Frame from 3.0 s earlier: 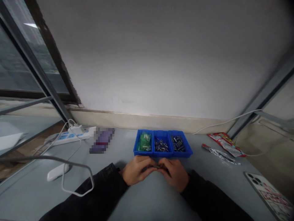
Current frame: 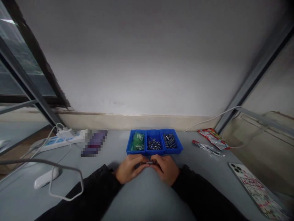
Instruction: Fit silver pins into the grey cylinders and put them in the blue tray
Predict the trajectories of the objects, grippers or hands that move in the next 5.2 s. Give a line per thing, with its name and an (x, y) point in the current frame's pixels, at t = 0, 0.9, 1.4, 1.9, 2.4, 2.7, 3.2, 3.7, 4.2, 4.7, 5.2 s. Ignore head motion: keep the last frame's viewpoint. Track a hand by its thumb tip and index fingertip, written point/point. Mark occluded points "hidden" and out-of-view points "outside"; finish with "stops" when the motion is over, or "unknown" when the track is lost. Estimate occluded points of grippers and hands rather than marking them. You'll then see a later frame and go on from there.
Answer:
grey metal cylinder with pin: (150, 163) (150, 164) (150, 163) (150, 163) (167, 140) hidden hidden hidden hidden hidden hidden
blue plastic tray: (137, 143) (137, 143) (137, 143) (137, 143) (137, 143) (137, 143) (137, 143) (137, 144) (127, 146) (120, 165) (126, 173)
pile of green plastic packets: (138, 142) (138, 142) (138, 142) (138, 142) (138, 142) (138, 142) (138, 142) (137, 142) (128, 144) (127, 166) (138, 178)
left hand: (148, 167)/(148, 164) (148, 167)/(149, 165) (148, 168)/(149, 165) (147, 166)/(148, 164) (139, 151)/(141, 149) (133, 142)/(134, 141) (136, 145)/(136, 144) (129, 142)/(129, 142) (123, 139)/(119, 145) (120, 157)/(113, 165) (131, 165)/(130, 157)
right hand: (152, 166)/(151, 163) (151, 164)/(152, 164) (152, 164)/(152, 163) (150, 165)/(151, 163) (169, 143)/(168, 142) (175, 139)/(174, 136) (161, 154)/(157, 154) (159, 157)/(155, 158) (158, 159)/(154, 159) (149, 171)/(148, 170) (144, 178)/(139, 170)

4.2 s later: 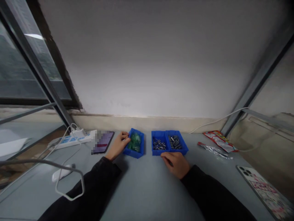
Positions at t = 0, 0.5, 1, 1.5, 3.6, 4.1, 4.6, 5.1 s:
blue plastic tray: (135, 144) (128, 160) (135, 166) (134, 166) (143, 142) stops
pile of green plastic packets: (135, 142) (135, 162) (145, 174) (144, 174) (158, 182) stops
left hand: (130, 138)/(126, 144) (128, 154)/(121, 161) (138, 161)/(137, 154) (135, 164)/(135, 152) (138, 139)/(135, 133) (140, 152)/(142, 147) unknown
right hand: (164, 157)/(160, 158) (156, 168)/(155, 168) (151, 174)/(145, 166) (139, 185)/(138, 177) unknown

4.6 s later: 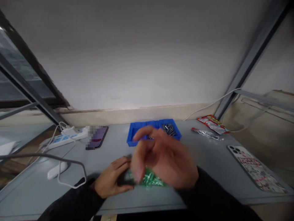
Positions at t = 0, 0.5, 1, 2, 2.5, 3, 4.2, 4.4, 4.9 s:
small green plastic packet: (134, 174) (134, 174) (134, 175) (143, 145) (143, 143) (145, 142) stops
right hand: (152, 137)/(124, 150) (156, 136)/(154, 136) (154, 139)/(153, 140) (150, 143)/(148, 144) (154, 143)/(147, 143) (151, 142)/(149, 142) (151, 143)/(148, 138) (155, 142)/(147, 140) (151, 142)/(149, 141)

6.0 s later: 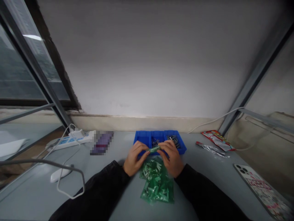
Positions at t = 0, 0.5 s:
small green plastic packet: (154, 149) (142, 140)
left hand: (148, 152)/(149, 152) (136, 138)/(137, 134)

